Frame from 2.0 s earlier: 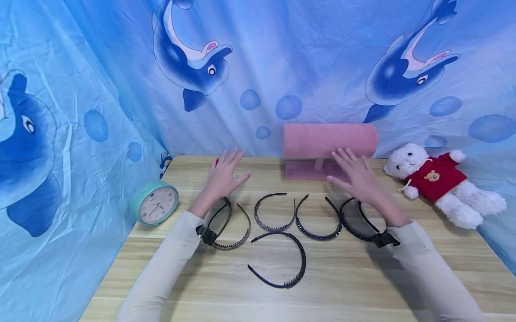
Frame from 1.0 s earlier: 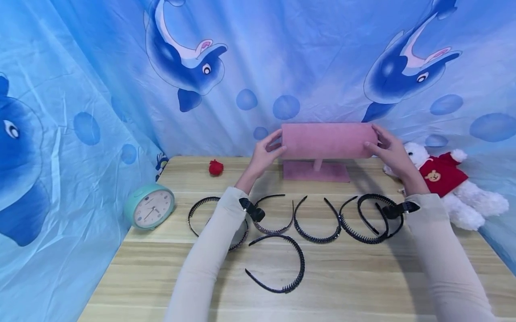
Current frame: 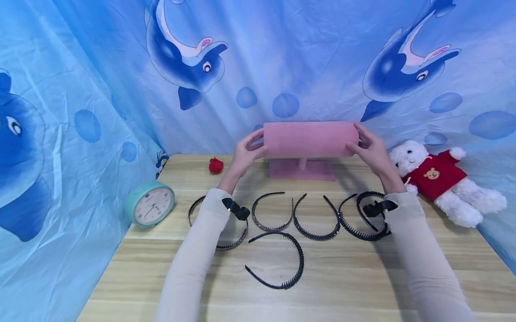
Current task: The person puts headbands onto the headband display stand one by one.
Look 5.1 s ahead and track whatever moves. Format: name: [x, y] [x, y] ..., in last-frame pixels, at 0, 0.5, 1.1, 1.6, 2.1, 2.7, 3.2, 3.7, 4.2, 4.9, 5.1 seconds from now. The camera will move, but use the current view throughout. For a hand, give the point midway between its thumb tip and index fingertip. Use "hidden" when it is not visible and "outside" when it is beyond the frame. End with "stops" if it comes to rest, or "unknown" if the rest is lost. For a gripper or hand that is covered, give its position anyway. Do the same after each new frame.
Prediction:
pink headband display stand: [310, 143] [289, 145] [273, 147] stops
left hand: [261, 137] [239, 141] [222, 142] [224, 138] stops
right hand: [349, 132] [328, 134] [312, 136] [312, 136] [312, 134] [323, 149] [362, 177] [386, 191] [383, 196] [383, 194] [384, 192]

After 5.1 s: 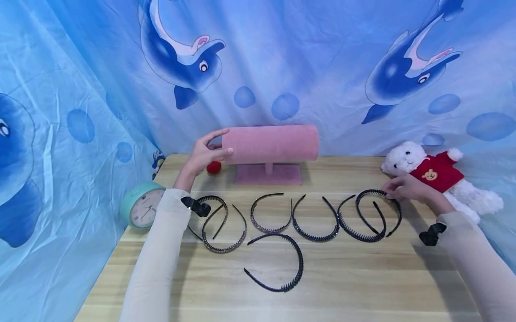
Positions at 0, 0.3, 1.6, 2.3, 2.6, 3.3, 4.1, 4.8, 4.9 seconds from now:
black toothed headband: [377, 191] [379, 183] [363, 145] [343, 140] [334, 138] [321, 137] [318, 137] stops
right hand: [382, 193] [388, 187] [365, 155] [339, 146] [330, 142] [317, 138] [314, 139] stops

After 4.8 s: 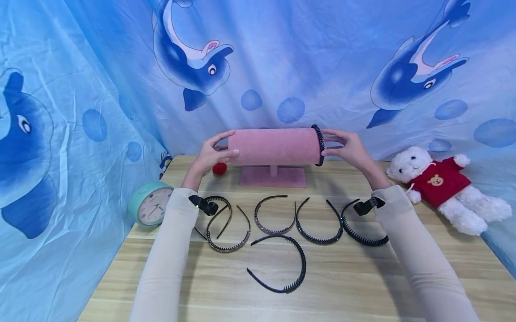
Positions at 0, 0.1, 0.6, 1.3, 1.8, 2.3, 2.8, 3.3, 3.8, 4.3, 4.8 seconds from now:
black toothed headband: [321, 140] [321, 140] [318, 142] [305, 144] [292, 144] [278, 145] [266, 145] [250, 146] stops
right hand: [318, 141] [317, 141] [311, 142] [298, 141] [285, 141] [270, 140] [258, 138] [241, 141] [237, 142] [238, 141] [249, 144]

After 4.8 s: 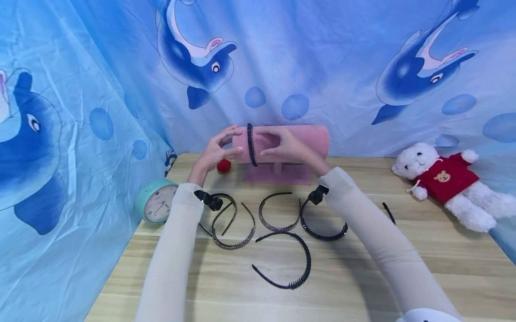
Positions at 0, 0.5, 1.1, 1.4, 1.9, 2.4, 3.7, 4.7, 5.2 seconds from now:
black toothed headband: [309, 261] [309, 261] [309, 261] [309, 259] [308, 257] [304, 254] [293, 214] [324, 175] [350, 166]
right hand: [253, 142] [276, 171] [294, 235] [298, 250] [301, 254] [299, 251] [294, 213] [320, 175] [345, 167]

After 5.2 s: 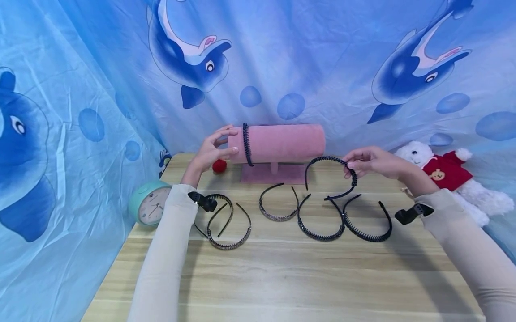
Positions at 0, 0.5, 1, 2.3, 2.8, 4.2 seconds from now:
black toothed headband: [347, 165] [362, 159] [351, 147] [323, 140] [325, 140] [313, 142]
right hand: [342, 167] [358, 159] [346, 145] [320, 139] [322, 140] [308, 139]

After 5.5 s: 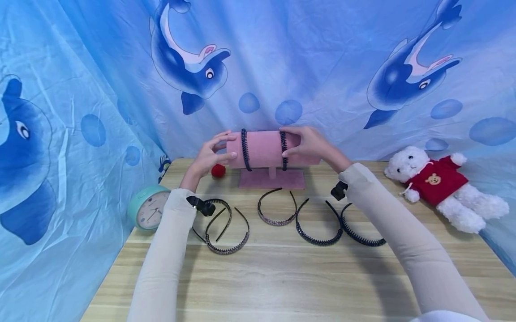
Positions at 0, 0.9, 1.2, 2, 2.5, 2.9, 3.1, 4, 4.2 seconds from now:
black toothed headband: [284, 148] [269, 148] [265, 147] [263, 149] [256, 149] stops
right hand: [277, 141] [261, 140] [257, 140] [256, 149] [250, 148] [247, 147] [246, 147] [266, 164] [273, 183]

